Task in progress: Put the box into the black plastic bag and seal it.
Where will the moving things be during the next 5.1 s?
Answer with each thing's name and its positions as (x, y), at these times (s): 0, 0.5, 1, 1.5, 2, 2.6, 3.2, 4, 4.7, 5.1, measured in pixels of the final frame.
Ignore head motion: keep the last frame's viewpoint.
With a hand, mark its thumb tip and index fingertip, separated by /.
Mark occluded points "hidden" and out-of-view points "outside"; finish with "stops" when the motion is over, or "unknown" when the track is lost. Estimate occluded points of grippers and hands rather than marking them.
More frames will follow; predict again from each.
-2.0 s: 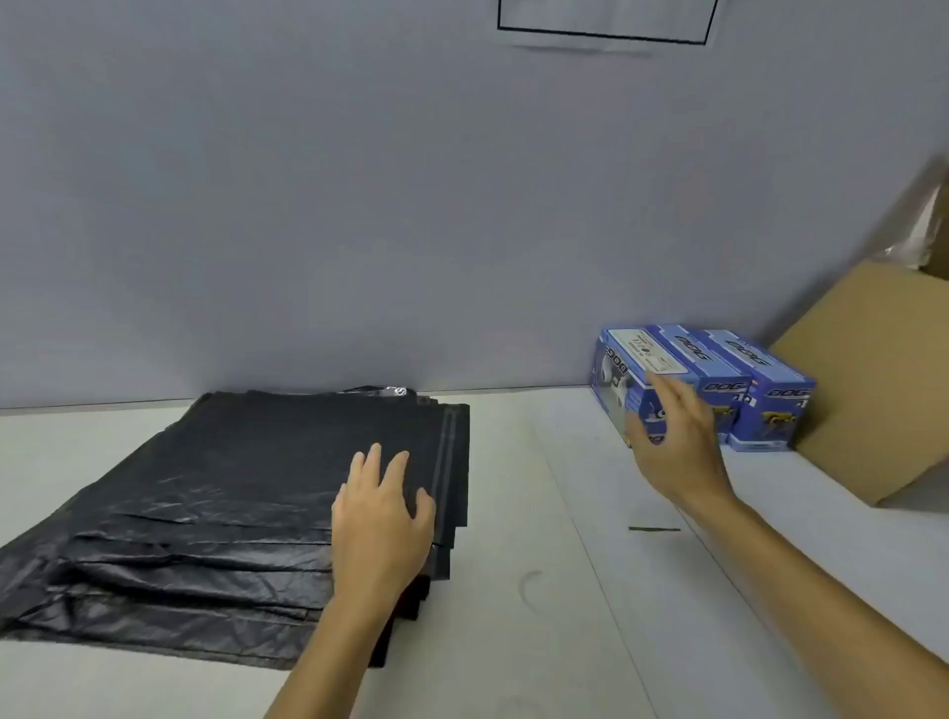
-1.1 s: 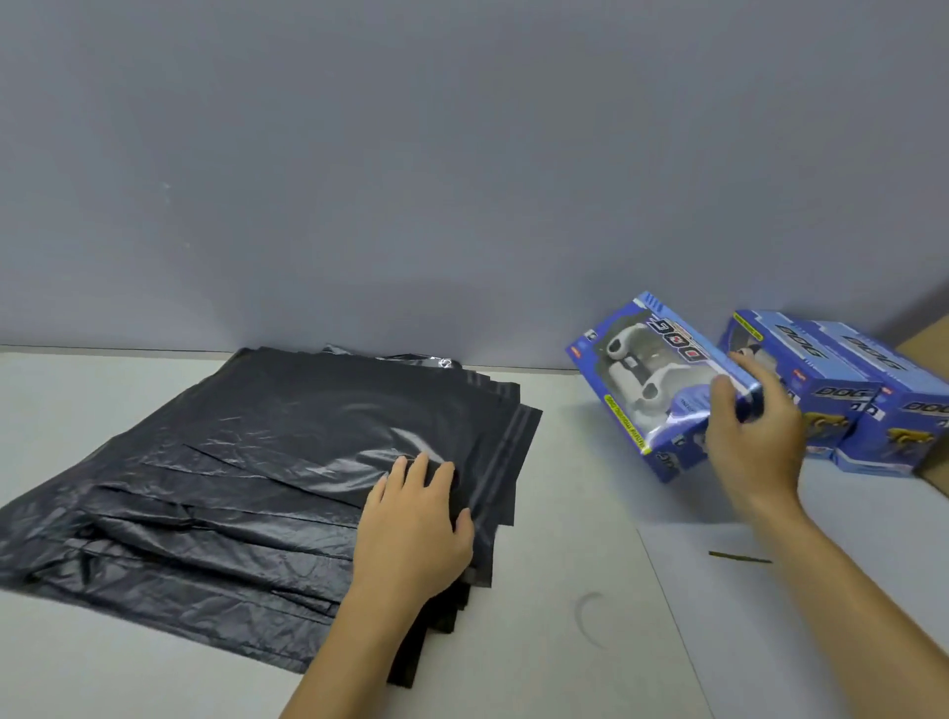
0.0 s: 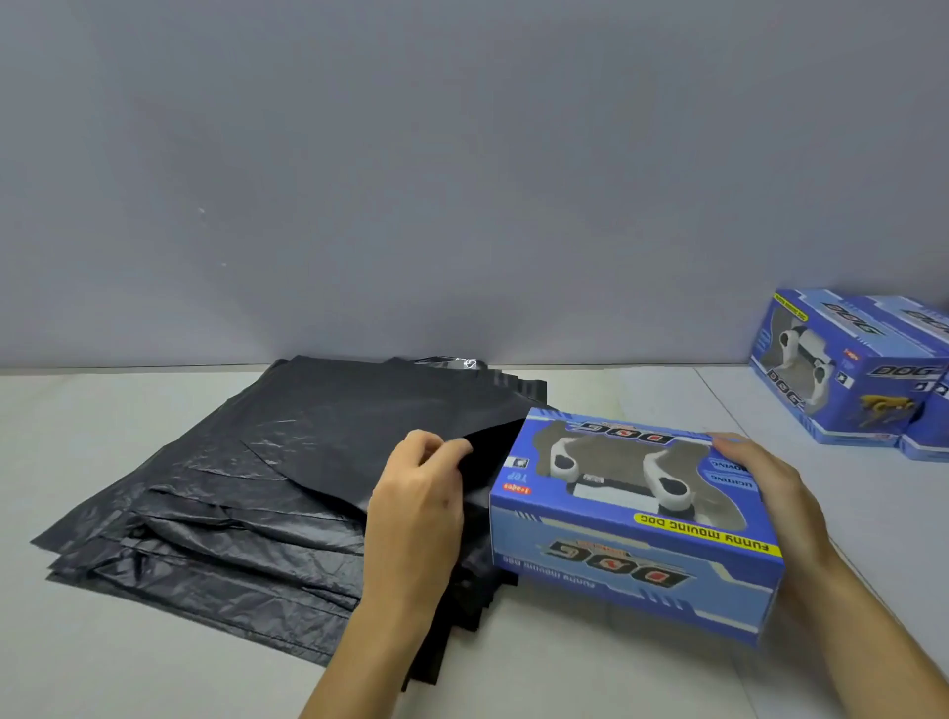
blue toy dog box: (635, 519) (607, 499) (588, 501) (579, 487) (559, 519) (544, 517) (557, 507) (558, 500) (530, 503) (580, 500)
black plastic mailer bag: (393, 437) (395, 434) (374, 438) (364, 443) (359, 450) (391, 445) (441, 426) (477, 416) (444, 402) (496, 414)
left hand: (441, 471)/(460, 455) (459, 462)/(485, 418) (469, 452)/(489, 439) (491, 456)/(487, 422) (474, 447)/(480, 427) (443, 417)/(455, 411) (498, 454)/(516, 433) (474, 439)/(440, 420) (457, 429)/(463, 446) (526, 455)/(529, 459)
right hand: (711, 441)/(693, 459) (704, 437)/(687, 461) (674, 436)/(654, 454) (674, 439)/(656, 455) (638, 448)/(623, 469) (637, 445)/(618, 457) (635, 455)/(616, 461) (648, 459)/(632, 460) (573, 469)/(574, 437) (616, 453)/(607, 441)

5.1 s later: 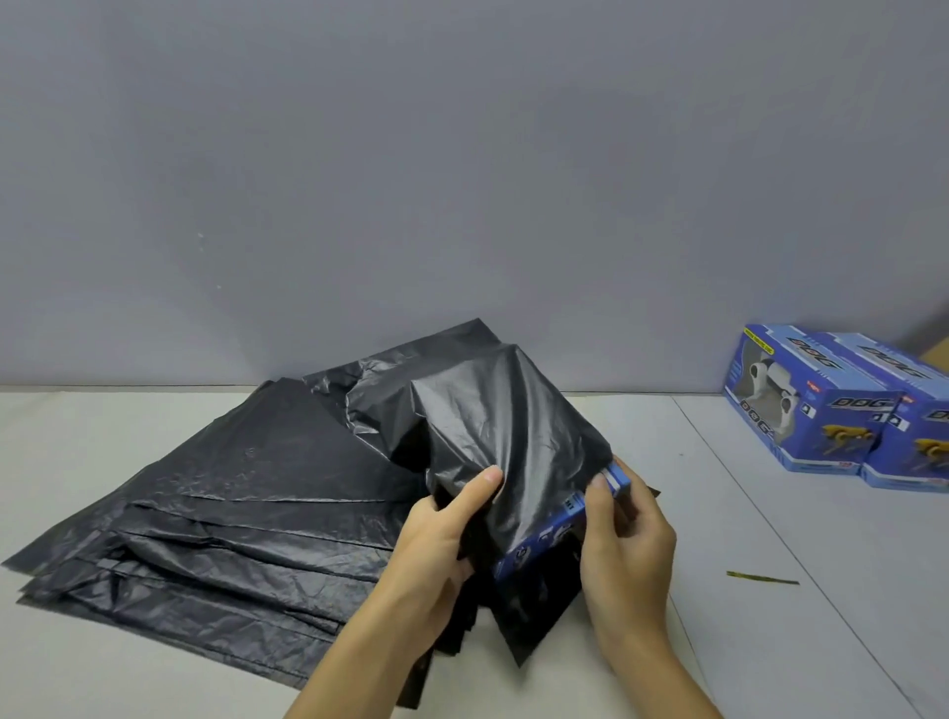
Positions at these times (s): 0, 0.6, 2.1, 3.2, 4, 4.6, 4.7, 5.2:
blue toy dog box: (560, 522) (582, 502) (546, 504) hidden hidden hidden hidden hidden
black plastic mailer bag: (482, 437) (505, 450) (554, 482) (559, 487) (560, 504) (560, 480) (558, 466) (558, 475)
left hand: (509, 477)/(513, 482) (525, 490)/(535, 496) (502, 480)/(460, 450) (447, 508)/(471, 503) (419, 522)/(470, 523) (456, 537)/(470, 542) (454, 502)/(467, 514) (438, 460)/(461, 468)
right hand: (595, 477)/(587, 465) (602, 462)/(577, 475) (589, 496)/(601, 487) (665, 544)/(661, 544) (703, 540)/(675, 539) (676, 557)/(668, 555) (683, 538)/(673, 533) (666, 486)/(661, 487)

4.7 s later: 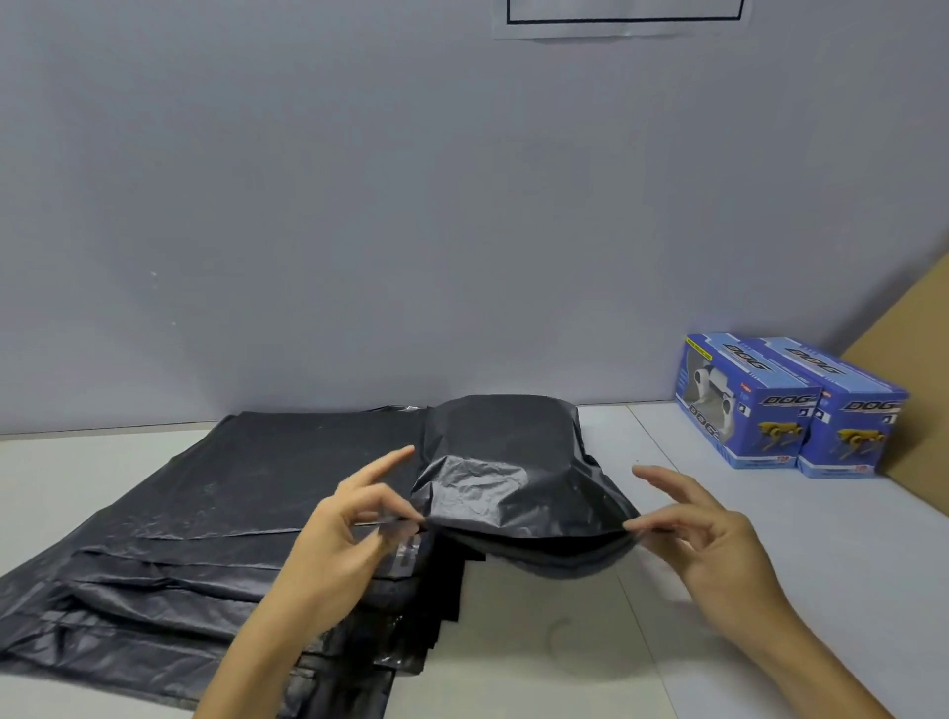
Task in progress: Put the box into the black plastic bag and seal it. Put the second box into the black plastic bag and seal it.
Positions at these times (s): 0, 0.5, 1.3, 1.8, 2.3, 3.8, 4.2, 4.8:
black plastic mailer bag: (512, 477) (513, 487) (509, 502) (512, 504) (518, 489) hidden hidden hidden
blue toy dog box: (746, 399) (746, 399) (746, 399) (746, 399) (746, 399) (746, 399) (746, 399) (711, 391)
left hand: (413, 520)/(423, 530) (395, 480)/(418, 486) (415, 505)/(407, 549) (425, 514)/(448, 506) (476, 510)/(466, 483) unknown
right hand: (633, 538)/(621, 533) (615, 490)/(609, 490) (601, 509)/(620, 550) (591, 522)/(576, 513) (557, 496)/(553, 466) unknown

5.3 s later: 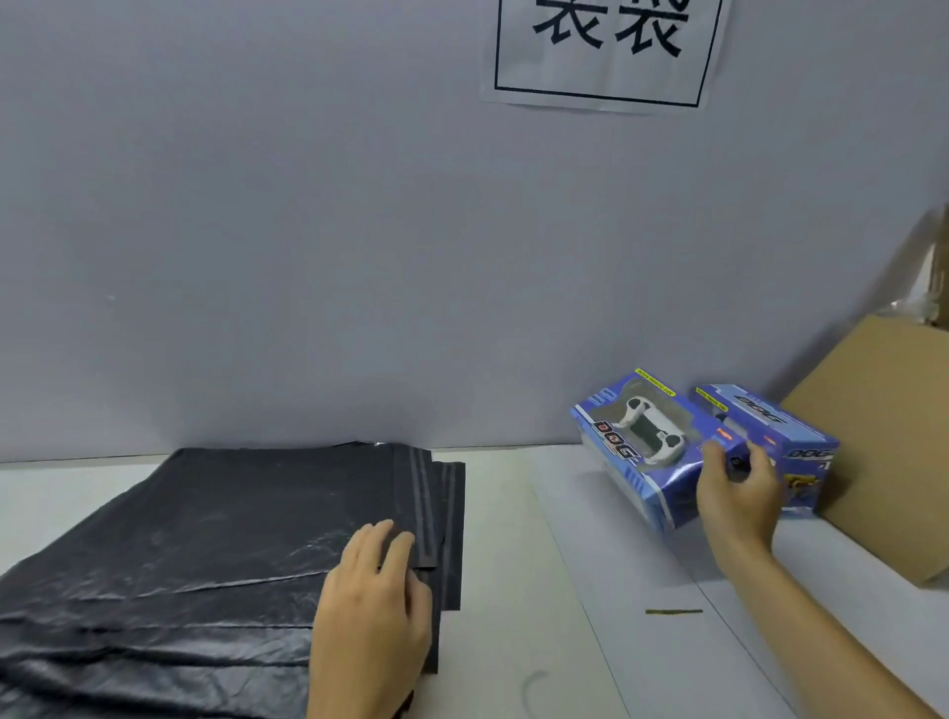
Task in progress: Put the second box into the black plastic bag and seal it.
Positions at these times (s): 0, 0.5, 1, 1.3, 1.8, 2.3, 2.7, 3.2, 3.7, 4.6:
blue toy dog box: (657, 448) (546, 538) (576, 534) (589, 548) (597, 553) (567, 616) (552, 571) (527, 580) (526, 570) (530, 588)
black plastic mailer bag: (259, 522) (274, 536) (315, 576) (309, 577) (312, 573) (310, 560) (304, 560) (296, 561) (286, 554) (355, 552)
left hand: (413, 580)/(413, 539) (395, 570)/(392, 594) (447, 605)/(427, 623) (442, 612)/(446, 578) (457, 593)/(452, 593) (409, 552)/(423, 538) (447, 564)/(460, 546) (481, 569)/(477, 530) (427, 550)/(442, 501) (473, 571)/(479, 511)
right hand: (712, 443)/(716, 437) (624, 518)/(596, 520) (659, 504)/(622, 504) (667, 510)/(628, 508) (670, 511)/(641, 524) (609, 530)/(606, 562) (622, 514)/(597, 530) (594, 522)/(575, 539) (595, 518)/(574, 537) (573, 530)/(564, 546)

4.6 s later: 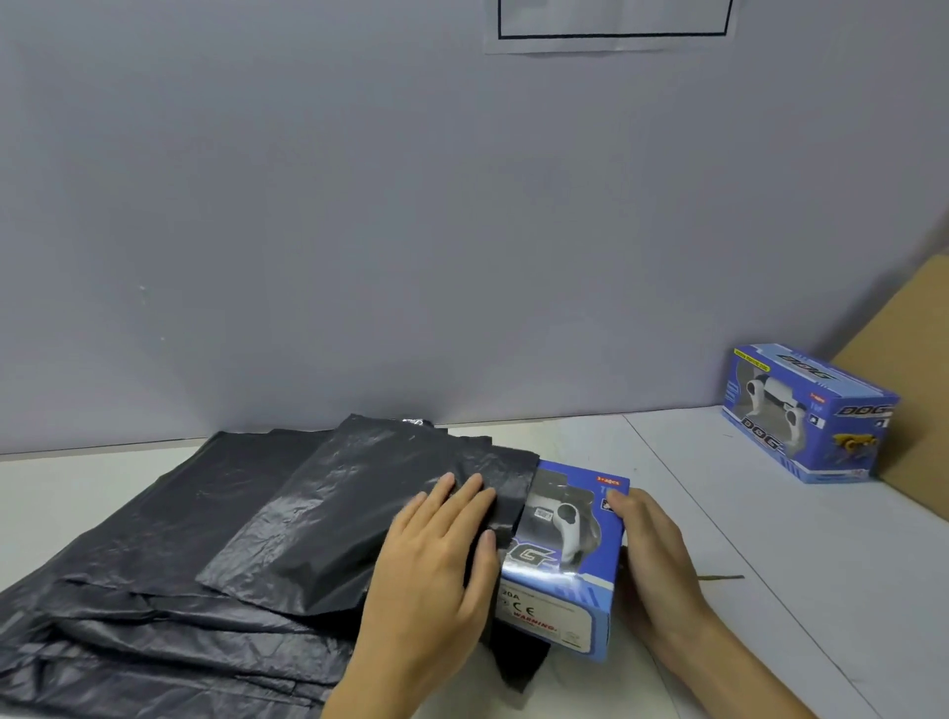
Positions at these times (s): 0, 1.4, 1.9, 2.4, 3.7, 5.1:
blue toy dog box: (556, 553) (569, 546) (579, 537) (530, 538) (478, 548) (522, 551)
black plastic mailer bag: (378, 519) (434, 508) (465, 492) (473, 471) (482, 504) (510, 494)
left hand: (491, 531)/(498, 476) (514, 595)/(523, 497) (548, 618)/(536, 512) (489, 554)/(486, 480) (443, 530)/(401, 465) (510, 555)/(502, 484)
right hand: (599, 494)/(590, 511) (593, 491)/(571, 497) (542, 526)/(576, 505) (530, 543)/(555, 494) (566, 541)/(561, 493) (558, 556)/(571, 496)

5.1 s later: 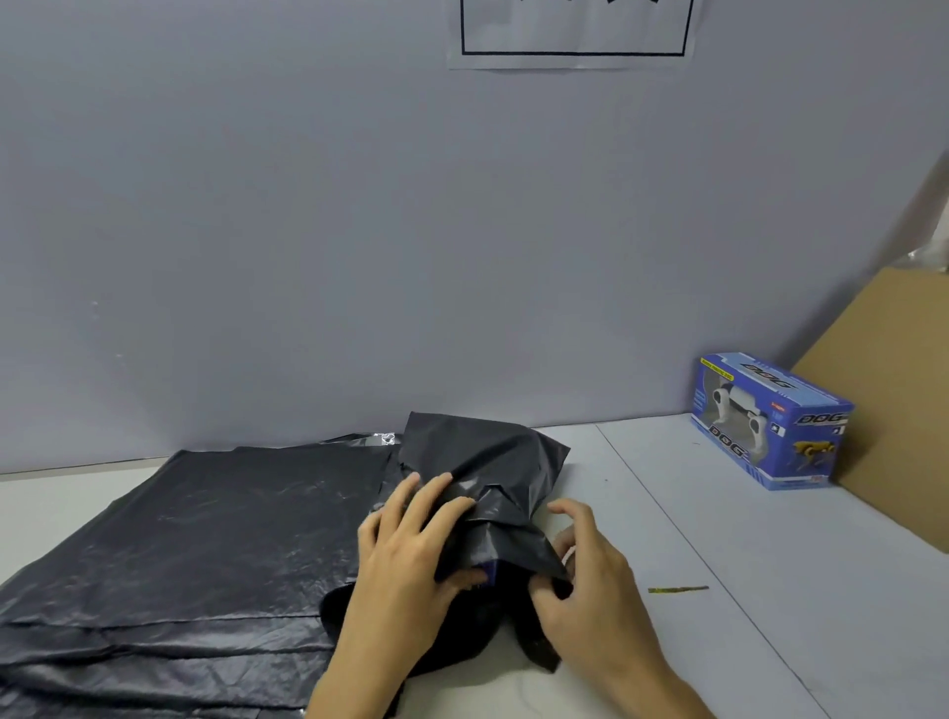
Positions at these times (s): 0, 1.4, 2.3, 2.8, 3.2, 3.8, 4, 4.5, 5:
blue toy dog box: (489, 571) hidden hidden (454, 568) (464, 569) hidden hidden hidden hidden
black plastic mailer bag: (477, 511) (482, 541) (486, 549) (477, 513) (484, 526) (484, 512) (483, 522) (490, 539) (497, 534)
left hand: (478, 574)/(469, 502) (348, 607)/(385, 566) (355, 615)/(404, 623) (380, 571)/(390, 571) (408, 602)/(417, 549) (407, 580)/(423, 593) (389, 553)/(395, 589) (406, 560)/(386, 613) (421, 557)/(439, 563)
right hand: (526, 574)/(537, 513) (618, 585)/(597, 578) (614, 626)/(580, 630) (601, 554)/(591, 555) (599, 581)/(586, 560) (620, 518)/(619, 540) (612, 517)/(597, 529) (573, 528)/(572, 562) (572, 533)/(559, 533)

